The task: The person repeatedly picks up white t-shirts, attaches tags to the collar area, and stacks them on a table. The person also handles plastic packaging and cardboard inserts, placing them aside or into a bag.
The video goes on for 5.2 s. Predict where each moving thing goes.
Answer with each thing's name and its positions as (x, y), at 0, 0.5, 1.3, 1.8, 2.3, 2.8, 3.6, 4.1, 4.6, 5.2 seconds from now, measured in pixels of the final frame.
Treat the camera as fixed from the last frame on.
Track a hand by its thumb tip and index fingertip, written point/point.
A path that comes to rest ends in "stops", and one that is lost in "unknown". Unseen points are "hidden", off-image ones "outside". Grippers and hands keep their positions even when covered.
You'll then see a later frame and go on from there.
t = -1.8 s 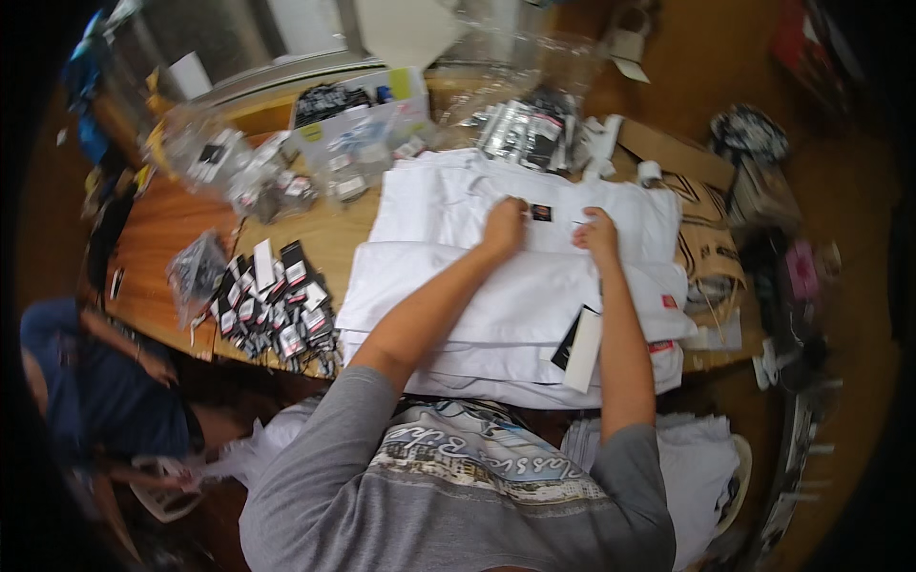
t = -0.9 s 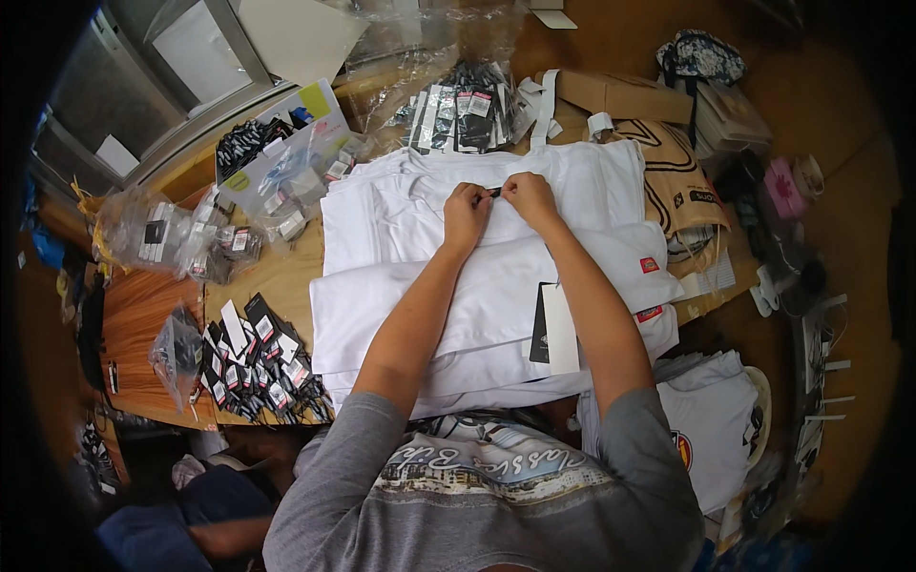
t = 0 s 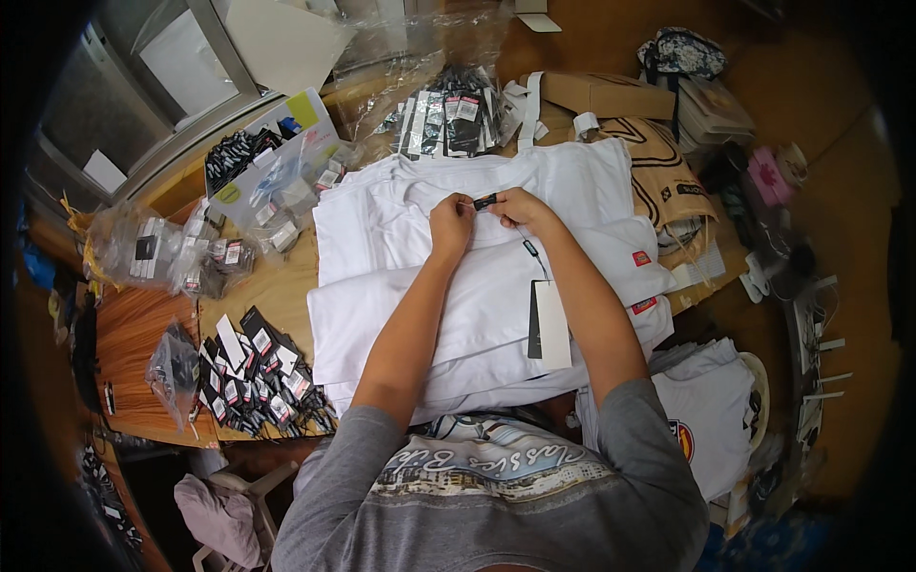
black and white hang tag: (548, 322) (544, 318) (534, 319) (535, 318) (531, 316) (530, 315) (516, 341) stops
black and white hang tag: hidden hidden hidden hidden hidden hidden hidden hidden (259, 317) (347, 288)
white Dickies t-shirt: (475, 204) (473, 207) (473, 207) (473, 207) (473, 207) (473, 207) (458, 221) (476, 292) stops
left hand: (469, 212)/(468, 203) (482, 232)/(483, 232) (492, 236)/(492, 234) (494, 237)/(493, 235) (494, 246)/(493, 244) (493, 257)/(490, 247) (304, 213)/(297, 210) (246, 347)/(242, 347) (252, 298)/(251, 301) (391, 210)/(392, 210)
right hand: (487, 211)/(491, 214) (507, 245)/(509, 237) (504, 249)/(505, 241) (504, 249)/(505, 240) (505, 251)/(506, 244) (497, 257)/(498, 249) (630, 149)/(638, 138) (683, 284)/(675, 279) (582, 253)/(566, 244) (398, 279)/(386, 276)

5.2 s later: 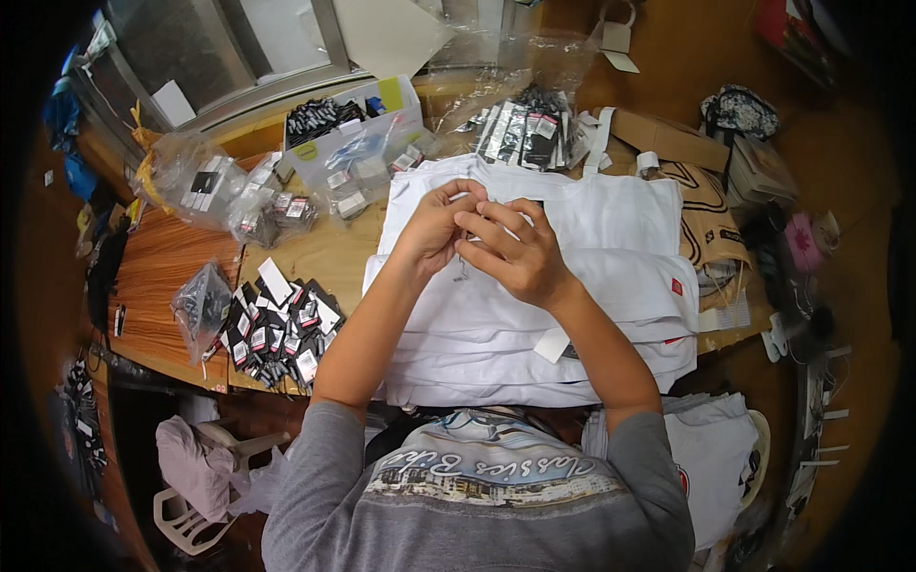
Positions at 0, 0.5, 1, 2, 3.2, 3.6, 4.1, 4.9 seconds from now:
black and white hang tag: (418, 257) (547, 242) (513, 191) (620, 216) (586, 231) (576, 242) (550, 244) (541, 240)
white Dickies t-shirt: (558, 214) (558, 214) (538, 211) (540, 212) (531, 218) (532, 208) (535, 214) (535, 214)
left hand: (480, 193)/(480, 194) (564, 239)/(571, 236) (541, 211)/(538, 204) (523, 210)/(522, 206) (509, 213)/(511, 212) (484, 216)/(489, 215) (506, 234)/(506, 232) (525, 222)/(521, 218)
right hand: (476, 253)/(467, 247) (582, 215)/(582, 207) (594, 186)/(601, 175) (551, 201)/(552, 202) (525, 214)/(526, 221) (517, 233)/(523, 226) (568, 252)/(564, 240) (542, 232)/(547, 223)

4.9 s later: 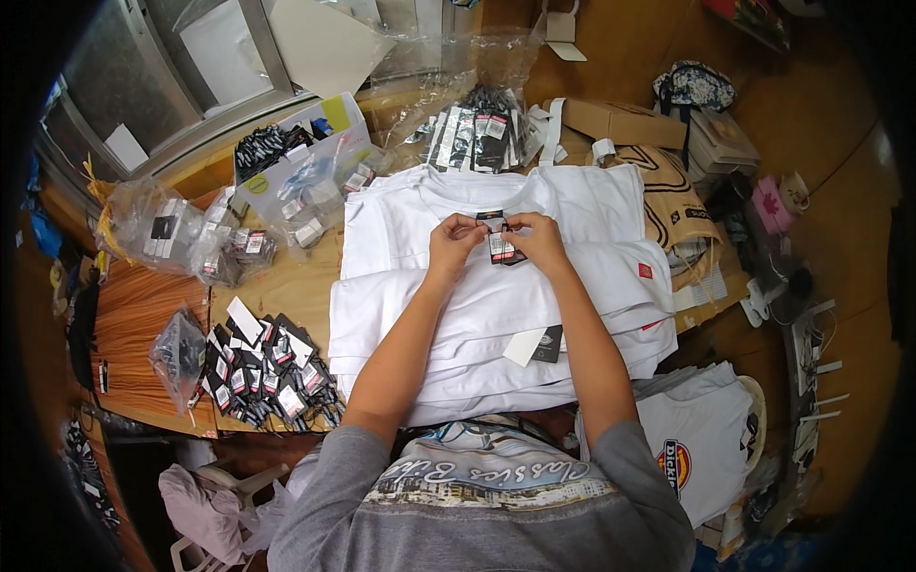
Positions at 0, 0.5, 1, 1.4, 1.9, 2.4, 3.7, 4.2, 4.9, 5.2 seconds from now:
black and white hang tag: (501, 246) (508, 254) (510, 255) (509, 257) (509, 264) (540, 253) (540, 253) hidden hidden hidden
white Dickies t-shirt: (492, 217) (492, 217) (492, 217) (492, 217) (492, 217) (492, 228) (501, 253) (534, 278) (558, 293) (504, 282)
stack of white t-shirts: (494, 369) (494, 369) (494, 369) (494, 369) (494, 369) (494, 369) (494, 369) (494, 369) (524, 342) (536, 325)
left hand: (483, 228)/(479, 225) (492, 235)/(488, 231) (490, 234)/(488, 230) (493, 239)/(491, 236) (492, 261)/(487, 235) (371, 208)/(369, 195) (351, 350)/(358, 348) (381, 311)/(398, 288) (584, 303)/(590, 276) (470, 258)/(464, 240)

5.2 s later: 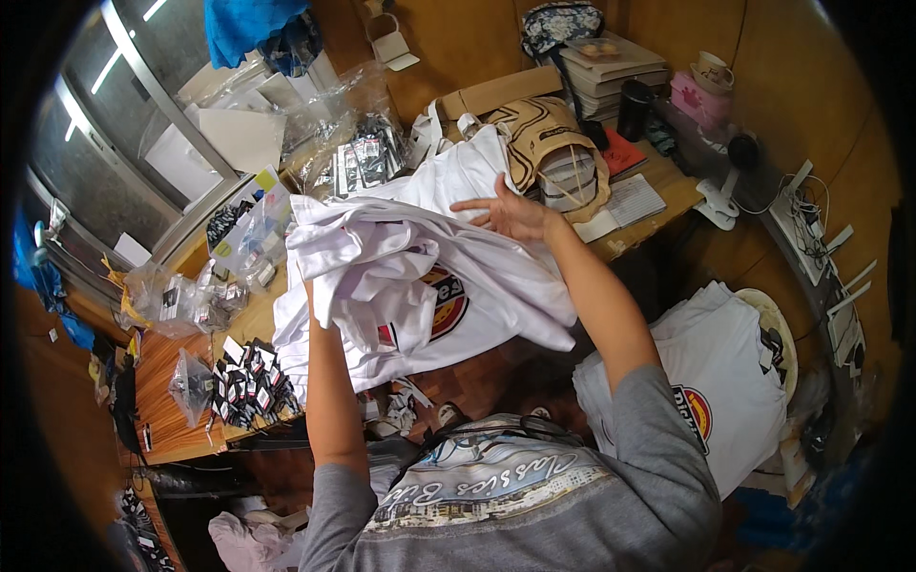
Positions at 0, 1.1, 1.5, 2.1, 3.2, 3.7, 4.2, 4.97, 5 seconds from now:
white Dickies t-shirt: (394, 265) (422, 279) (437, 266) (451, 256) (446, 239) (457, 241) (433, 263) (442, 247) (449, 248)
stack of white t-shirts: (429, 293) (424, 318) (433, 313) (438, 307) (425, 296) (441, 292) (423, 302) (428, 297) (430, 297)
left hand: (343, 251)/(341, 240) (475, 289)/(483, 261) (484, 284)/(488, 265) (481, 224)/(492, 207) (455, 181)/(443, 191) (419, 211)/(421, 210) (353, 224)/(360, 211) (450, 157)/(449, 129) (451, 177)/(443, 153)
right hand: (501, 172)/(456, 206) (568, 259)/(576, 238) (559, 293)/(575, 254) (531, 299)/(579, 284) (551, 281)/(538, 270) (568, 304)/(599, 255) (527, 267)/(509, 229) (556, 252)/(561, 235) (555, 257)/(562, 236)

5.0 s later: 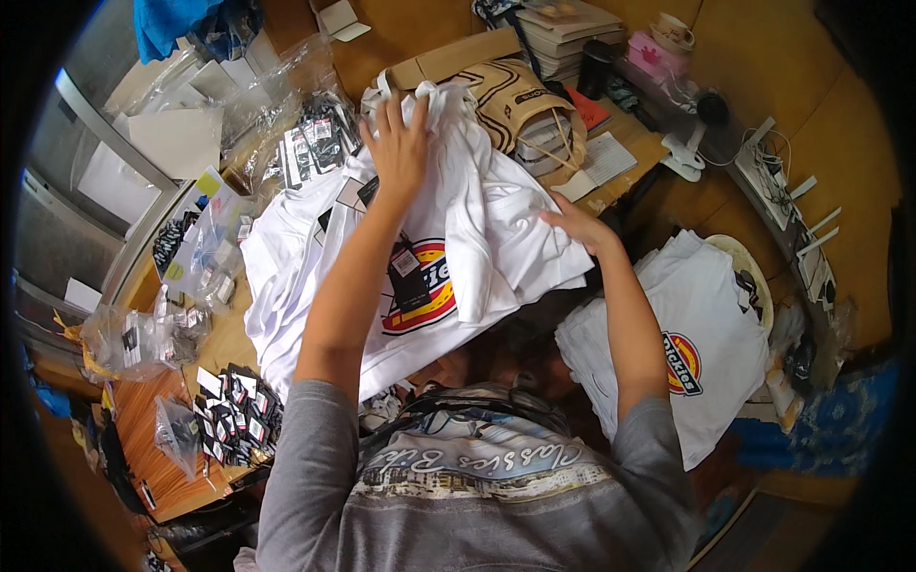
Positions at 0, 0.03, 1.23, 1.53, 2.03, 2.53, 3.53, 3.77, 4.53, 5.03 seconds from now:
black and white hang tag: hidden hidden hidden hidden hidden hidden hidden (236, 387) (390, 229) (432, 257)
white Dickies t-shirt: (429, 229) (439, 229) (588, 306) (703, 421) (830, 314) (688, 347) (655, 314) stops
stack of white t-shirts: (422, 286) (424, 285) (583, 339) (688, 437) (821, 314) (680, 357) (653, 319) stops
left hand: (423, 127)/(422, 97) (426, 149)/(418, 124) (287, 386)/(269, 373) (454, 302)/(446, 285) (777, 191)/(798, 186) (608, 330)/(627, 323) (255, 405)/(249, 407) (246, 390)/(246, 394) (303, 276)/(303, 277) (360, 209)/(354, 202)
right hand: (540, 218)/(539, 199) (541, 223)/(541, 201) (768, 273)/(779, 209) (807, 418)/(820, 392) unknown

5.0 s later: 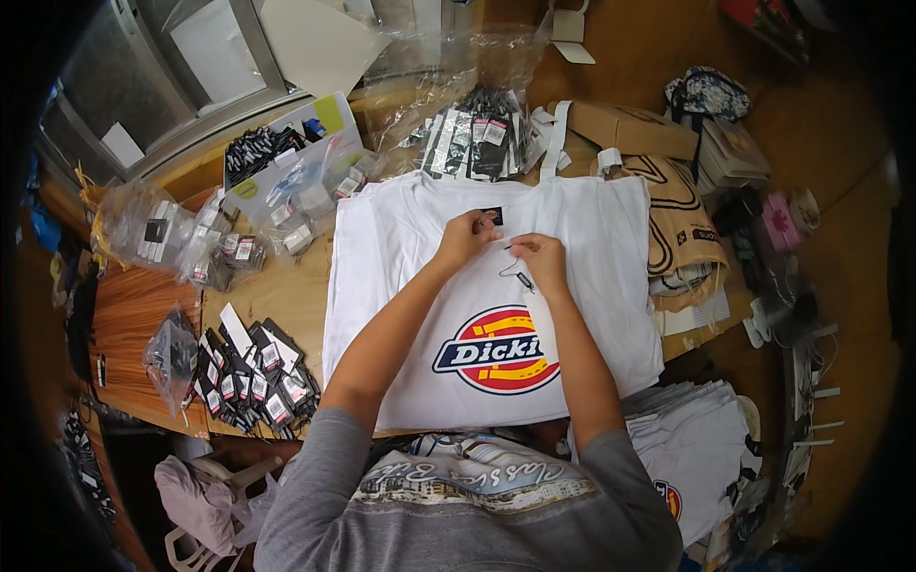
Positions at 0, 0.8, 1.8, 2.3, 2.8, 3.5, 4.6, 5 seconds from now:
left hand: (495, 239)/(492, 227) (482, 223)/(478, 217) (467, 228)/(470, 219) (485, 248)/(484, 247) (497, 244)/(488, 239) (501, 246)/(490, 248) stops
right hand: (514, 247)/(513, 240) (506, 213)/(507, 211) (488, 227)/(489, 231) (514, 264)/(520, 256) (507, 264)/(508, 258) stops

